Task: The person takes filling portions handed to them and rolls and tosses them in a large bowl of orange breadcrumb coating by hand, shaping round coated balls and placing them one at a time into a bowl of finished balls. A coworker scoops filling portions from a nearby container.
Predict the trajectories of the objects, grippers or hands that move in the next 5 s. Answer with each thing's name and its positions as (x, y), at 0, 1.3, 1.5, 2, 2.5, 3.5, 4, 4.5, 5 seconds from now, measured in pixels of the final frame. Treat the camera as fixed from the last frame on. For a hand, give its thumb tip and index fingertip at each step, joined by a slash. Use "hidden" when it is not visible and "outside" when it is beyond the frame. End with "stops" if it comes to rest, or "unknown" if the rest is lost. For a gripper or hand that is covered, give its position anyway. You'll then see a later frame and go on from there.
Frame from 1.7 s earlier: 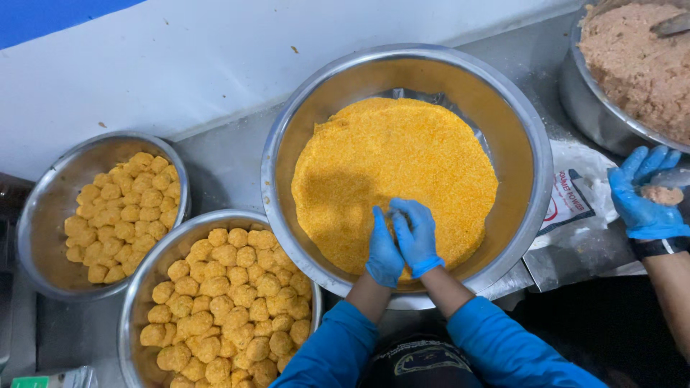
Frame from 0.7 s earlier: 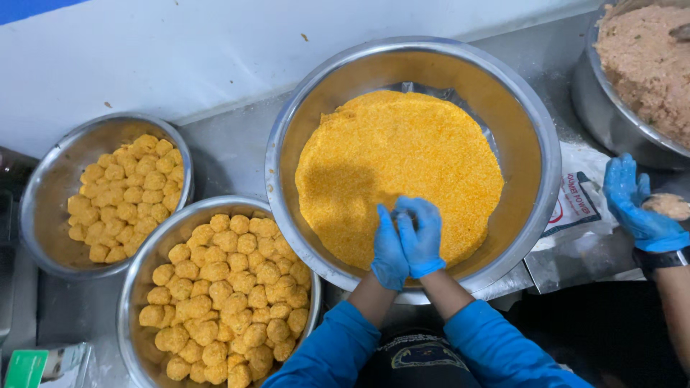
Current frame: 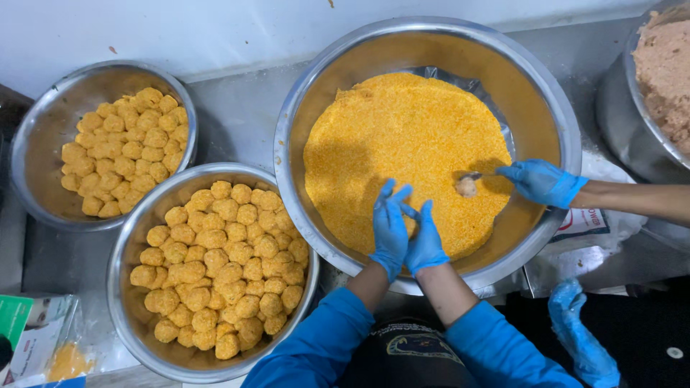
breaded filling ball: (411, 223) (406, 225) (414, 226) (387, 217) (423, 211) (422, 205) (422, 201) (269, 204) hidden
left hand: (389, 201)/(404, 198) (385, 205)/(413, 203) (391, 202)/(417, 210) (360, 207)/(381, 201) (394, 200)/(411, 197) (420, 187)/(416, 182) (402, 183)/(419, 183) (267, 198)/(266, 190) (298, 188)/(316, 180)
right hand: (430, 202)/(408, 205) (423, 208)/(410, 211) (439, 207)/(427, 198) (411, 208)/(416, 204) (431, 189)/(417, 196) (438, 180)/(427, 190) (425, 183)/(413, 186) (426, 201)/(418, 200) (405, 212)/(405, 207)

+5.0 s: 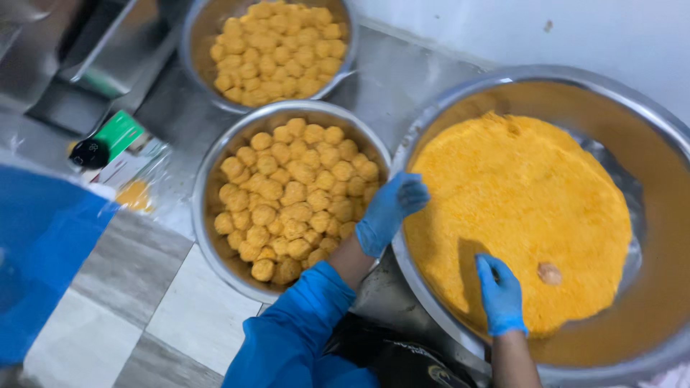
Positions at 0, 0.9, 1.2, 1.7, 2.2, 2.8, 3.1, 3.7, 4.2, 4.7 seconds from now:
breaded filling ball: (550, 274) (567, 290) (573, 296) (486, 262) (488, 270) (483, 271) (480, 272) (474, 273) (441, 244) (483, 270)
left hand: (399, 177)/(416, 180) (497, 260)/(486, 244) (484, 263)/(480, 251) (455, 250)/(472, 266) (473, 249)/(485, 246) (465, 243)/(492, 251) (489, 263)/(498, 249) (470, 245)/(486, 246) (427, 224)/(440, 232) (466, 243)/(476, 238)
right hand: (480, 262)/(480, 256) (525, 296)/(512, 300) (566, 278)/(563, 279) (467, 263)/(471, 248) (511, 262)/(489, 255) (501, 265)/(489, 258) (507, 272)/(480, 261) (498, 262)/(480, 255) (471, 261)/(476, 257) (506, 256)/(482, 246)

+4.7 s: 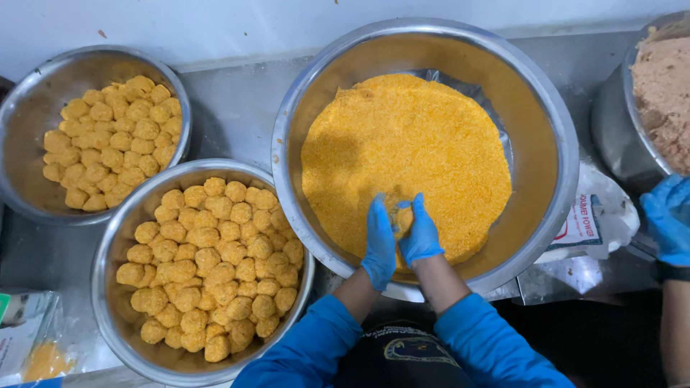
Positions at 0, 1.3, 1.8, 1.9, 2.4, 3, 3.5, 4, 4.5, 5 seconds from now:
breaded filling ball: (402, 219) hidden hidden (415, 221) (256, 223) hidden hidden hidden hidden hidden
breaded filling ball: hidden (435, 198) (435, 198) (435, 198) (435, 198) (435, 198) (435, 198) (427, 205) (420, 212) (412, 219)
left hand: (379, 206)/(387, 196) (396, 206)/(410, 207) (414, 201)/(417, 196) (399, 196)/(411, 190) (262, 217)/(259, 212) (383, 184)/(363, 172) (413, 204)/(399, 197) (408, 208)/(400, 201) (386, 215)/(400, 220) (412, 213)/(412, 204)
right hand: (415, 196)/(395, 199) (434, 213)/(408, 210) (422, 197)/(407, 210) (416, 200)/(406, 211) (406, 204)/(398, 209) (414, 209)/(421, 207) (420, 210)/(402, 204) (430, 219)/(417, 222) (399, 210)/(421, 185) (435, 210)/(409, 206)

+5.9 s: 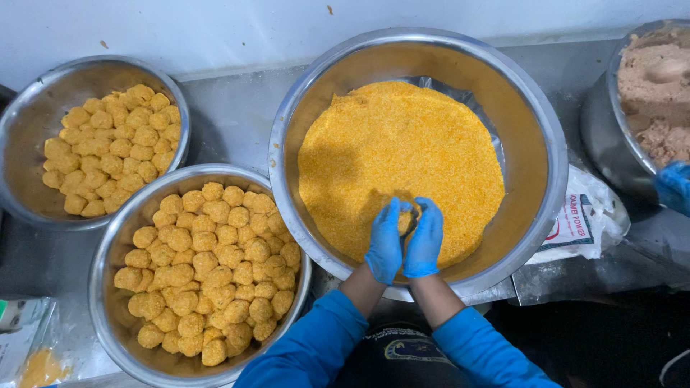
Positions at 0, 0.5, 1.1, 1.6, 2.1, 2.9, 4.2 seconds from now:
breaded filling ball: (405, 221) (406, 226) (373, 219) (385, 218) (400, 215) (396, 225) (327, 218)
left hand: (392, 202)/(409, 207) (387, 202)/(407, 202) (353, 204)/(372, 204) (355, 208)/(381, 198) (390, 198)/(408, 201) (376, 204)/(398, 203) (310, 204)/(331, 193)
right hand: (426, 212)/(411, 208) (431, 216)/(417, 206) (398, 213)/(409, 199) (412, 202)/(402, 205) (417, 205)/(410, 197) (423, 203)/(404, 203) (428, 197)/(418, 201)

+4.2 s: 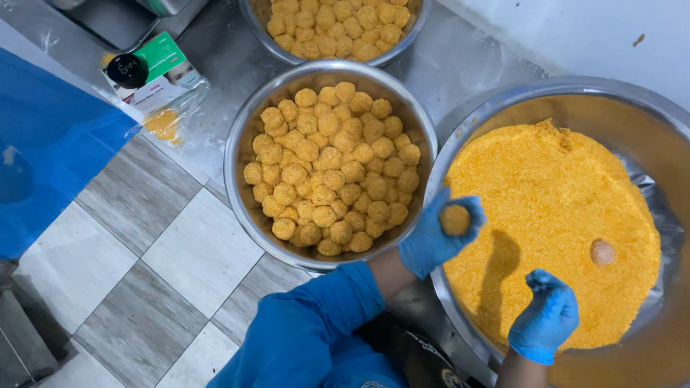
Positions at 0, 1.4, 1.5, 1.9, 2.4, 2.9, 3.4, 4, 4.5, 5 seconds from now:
breaded filling ball: (603, 252) (603, 252) (603, 252) (554, 256) (501, 260) (516, 282) hidden hidden hidden (488, 250)
left hand: (444, 193)/(473, 203) (520, 236)/(517, 210) (514, 243)/(512, 219) (483, 255)/(480, 237) (464, 248)/(465, 263) (497, 248)/(504, 249) (507, 252)/(495, 262) (510, 258)/(514, 246) (496, 239)/(503, 246) (482, 236)/(488, 225)
right hand: (561, 288)/(544, 281) (557, 269)/(575, 294) (546, 264)/(562, 294) (585, 240)/(606, 249) (477, 259)/(487, 248) (520, 267)/(508, 257) (523, 261)/(505, 250) (516, 252)/(502, 240) (506, 248)/(493, 239) (487, 264)/(497, 262)

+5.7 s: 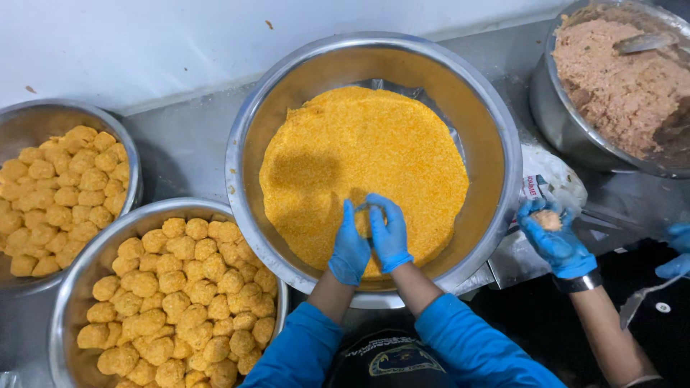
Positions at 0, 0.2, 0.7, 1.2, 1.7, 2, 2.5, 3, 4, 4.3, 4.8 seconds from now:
breaded filling ball: (363, 222) (375, 223) (359, 234) (365, 234) (371, 234) (376, 234) (380, 230) (384, 225) (238, 261) (155, 308) hidden
left hand: (347, 207)/(369, 204) (360, 212)/(367, 204) (348, 216)/(353, 213) (342, 215)/(349, 207) (348, 215)/(355, 205) (363, 218)/(376, 218) (354, 206)/(377, 209) (364, 209)/(375, 197) (248, 249)/(239, 252) (132, 323)/(147, 294) (315, 221)/(326, 214)
right hand: (376, 210)/(372, 202) (393, 211)/(372, 209) (363, 208)/(355, 208) (362, 211)/(347, 216) (357, 212)/(352, 216) (393, 214)/(371, 214) (399, 207)/(375, 212) (407, 213)/(386, 210) (368, 217)/(360, 220) (366, 215)/(359, 218) (348, 254)/(346, 231)

